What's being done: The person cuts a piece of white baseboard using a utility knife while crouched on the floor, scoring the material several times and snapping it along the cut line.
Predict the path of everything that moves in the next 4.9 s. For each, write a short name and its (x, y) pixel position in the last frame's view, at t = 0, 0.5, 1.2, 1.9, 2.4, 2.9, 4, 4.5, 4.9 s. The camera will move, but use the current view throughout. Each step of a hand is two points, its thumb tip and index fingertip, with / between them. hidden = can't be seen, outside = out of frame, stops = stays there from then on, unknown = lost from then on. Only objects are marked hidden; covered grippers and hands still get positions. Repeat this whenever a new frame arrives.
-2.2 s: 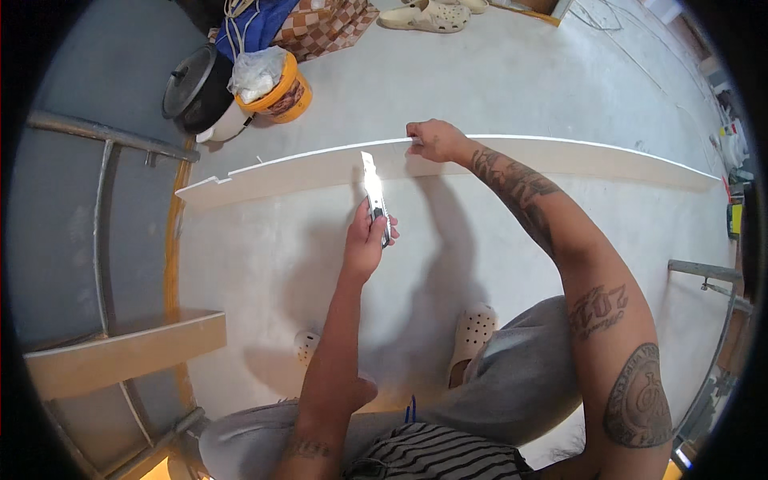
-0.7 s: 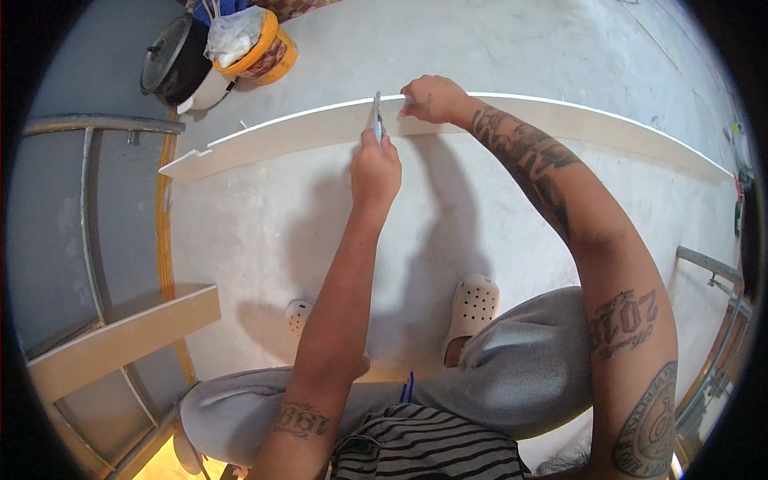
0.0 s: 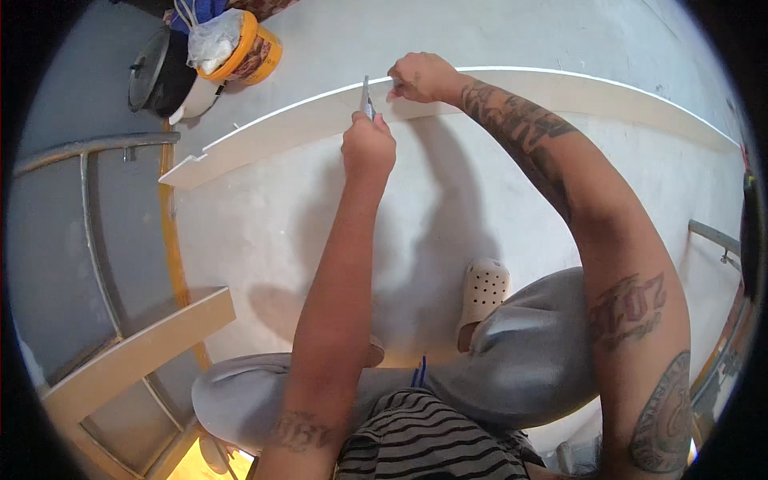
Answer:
long white baseboard: (426, 108) (424, 106) (417, 105) (426, 106) (421, 111) (423, 107) (408, 107) (411, 106) (421, 109)
silver utility knife: (367, 104) (363, 103) (356, 105) (368, 109) (376, 112) (290, 101) (333, 110) (334, 108) (344, 109)
left hand: (376, 114)/(366, 125) (373, 114)/(362, 129) (375, 112)/(364, 123) (380, 115)/(367, 122) (384, 114)/(376, 124) (304, 102)/(303, 119) (341, 118)/(336, 128) (346, 112)/(340, 127) (353, 112)/(345, 122)

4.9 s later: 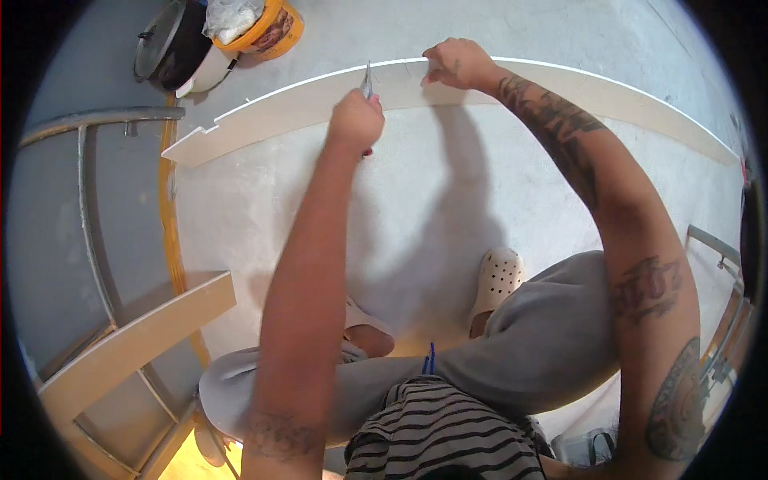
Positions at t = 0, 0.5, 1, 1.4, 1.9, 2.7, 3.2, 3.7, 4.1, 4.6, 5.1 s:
long white baseboard: (444, 95) (456, 96) (445, 93) (444, 92) (469, 94) (451, 167) (450, 159) (438, 159) stops
silver utility knife: (367, 88) (376, 87) (364, 89) (366, 93) (289, 17) (251, 165) (306, 162) (311, 168) (369, 167) (389, 155) (396, 158)
left hand: (377, 91)/(366, 101) (379, 100)/(368, 110) (379, 91)/(368, 100) (377, 99)/(365, 103) (293, 22)/(284, 41) (251, 174)/(251, 165) (299, 178)/(301, 177) (310, 174)/(313, 167) (363, 178)/(355, 169) (387, 160)/(376, 158) (392, 163)/(378, 163)
right hand: (429, 73)/(431, 57) (426, 72)/(427, 55) (427, 72)/(424, 50) (424, 73)/(423, 55) (425, 73)/(425, 55) (442, 146)/(428, 115) (455, 128)/(445, 91) (449, 143)/(518, 120) (449, 154)/(519, 127) stops

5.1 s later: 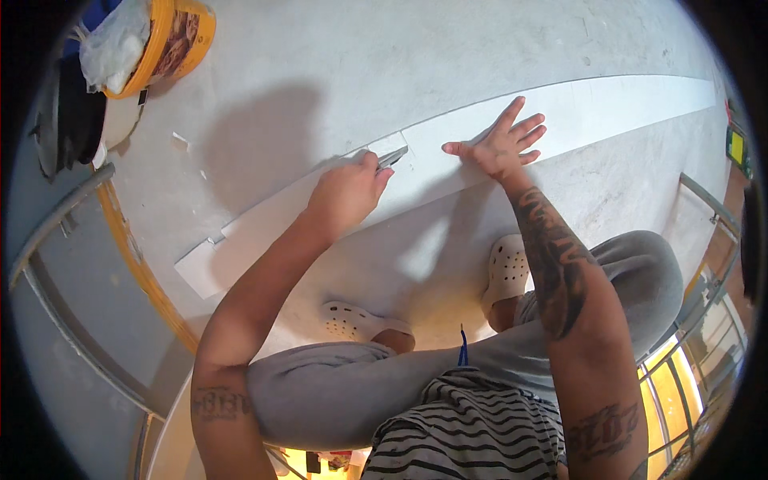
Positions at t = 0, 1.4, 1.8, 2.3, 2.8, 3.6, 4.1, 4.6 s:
long white baseboard: (438, 160) (438, 160) (438, 160) (438, 160) (506, 138) (585, 111) (450, 141) (443, 149)
silver utility knife: (388, 160) (363, 166) (354, 168) (332, 131) (355, 118) (371, 99) (354, 119) (313, 126)
small white baseboard offcut: hidden hidden hidden hidden hidden hidden (384, 134) (384, 156)
left hand: (385, 168)/(367, 168) (364, 174)/(347, 178) (356, 174)/(337, 182) (341, 150)/(318, 140) (367, 138)/(344, 123) (382, 121)/(361, 115) (381, 125)/(359, 129) (325, 124)/(316, 128)
right hand: (447, 145)/(525, 102) (451, 141)/(529, 98) (444, 141)/(524, 98) (445, 170)/(469, 93) (459, 172)/(421, 110) (476, 100)/(468, 79) (470, 116)/(469, 100) (466, 134)/(467, 117)

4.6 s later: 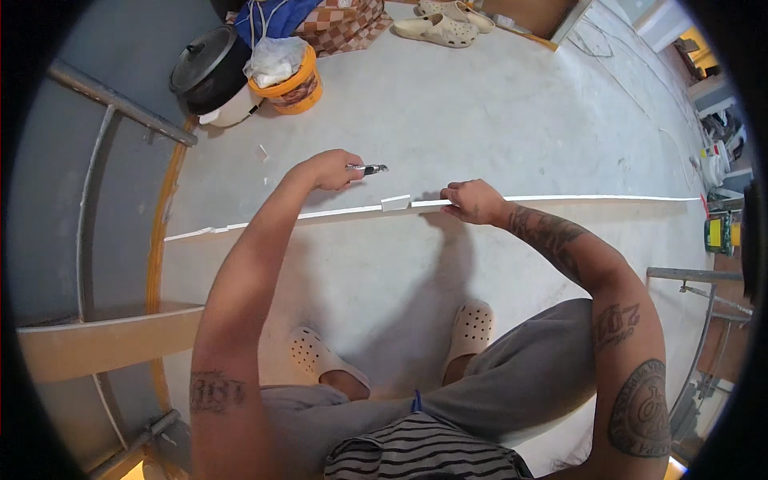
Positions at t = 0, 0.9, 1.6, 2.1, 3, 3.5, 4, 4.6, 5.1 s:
long white baseboard: (432, 206) (441, 211) (436, 208) (431, 187) (435, 165) (434, 165) (465, 176) (500, 192) (496, 199)
silver utility knife: (364, 169) hidden (411, 188) (269, 150) (374, 178) (380, 186) (374, 159) (354, 175) (369, 172)
small white baseboard offcut: (396, 203) (379, 213) hidden hidden hidden hidden hidden hidden hidden
left hand: (371, 168)/(363, 174) (393, 195)/(384, 201) (411, 207)/(401, 197) (288, 156)/(272, 162) (385, 186)/(370, 185) (378, 175)/(388, 186) (381, 158)/(380, 168) (359, 171)/(360, 177) (364, 171)/(371, 174)
right hand: (449, 207)/(452, 198) (449, 213)/(455, 205) (456, 208)/(456, 201) (441, 185)/(446, 176) (434, 163)/(440, 156) (439, 164)/(443, 154) (489, 175)/(488, 165) (421, 203)/(415, 189) (490, 158)/(493, 147)

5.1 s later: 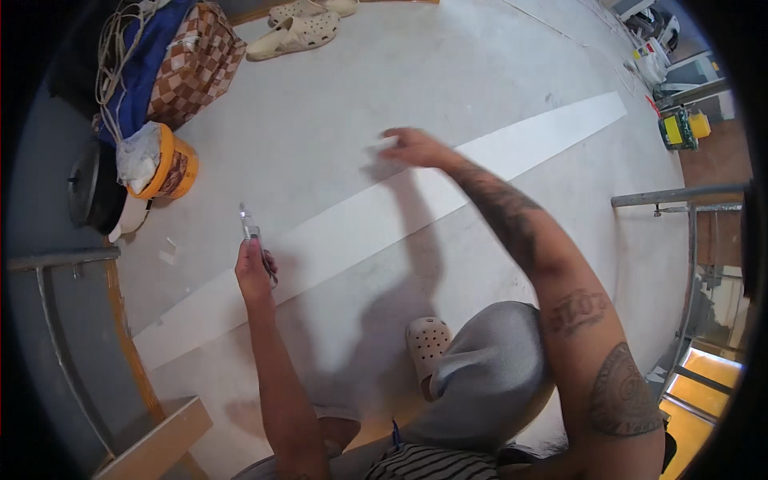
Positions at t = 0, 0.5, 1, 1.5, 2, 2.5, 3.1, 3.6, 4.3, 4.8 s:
long white baseboard: (390, 210) (390, 210) (390, 210) (390, 210) (390, 210) (399, 207) (419, 196) (402, 195) (403, 182) (408, 180)
silver utility knife: (253, 240) (177, 161) (171, 63) outside (253, 124) (372, 228) (401, 213) (398, 222) (401, 204) (402, 188)
left hand: (246, 244)/(258, 239) (190, 180)/(172, 163) (189, 64)/(185, 56) (255, 10)/outside (270, 141)/(248, 141) (386, 238)/(374, 231) (407, 220)/(397, 209) (409, 224)/(406, 225) (414, 208)/(406, 214) (418, 197)/(409, 204)
right hand: (379, 160)/(381, 143) (497, 232)/(501, 234) (355, 151)/(363, 147) (433, 208)/(414, 157) (427, 223)/(400, 167) (419, 213)/(403, 169) (429, 182)/(420, 168) (423, 186)/(414, 178) (410, 172)/(409, 159) (413, 172)/(411, 158)

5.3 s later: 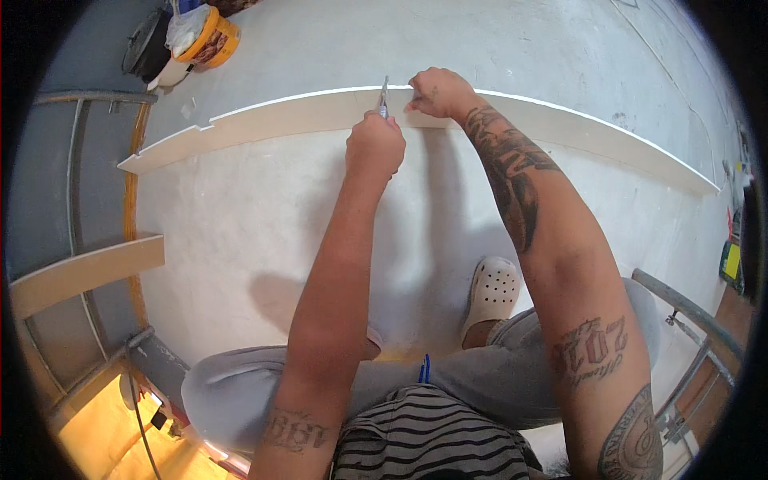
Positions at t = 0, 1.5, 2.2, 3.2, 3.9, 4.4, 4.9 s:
silver utility knife: (383, 104) (383, 111) (344, 73) (358, 109) (356, 102) (358, 98) (350, 107)
left hand: (390, 114)/(381, 128) (392, 119)/(378, 123) (360, 76)/(347, 89) (363, 119)/(354, 130) (362, 114)/(356, 126) (364, 113)/(355, 129) (362, 122)/(354, 129)

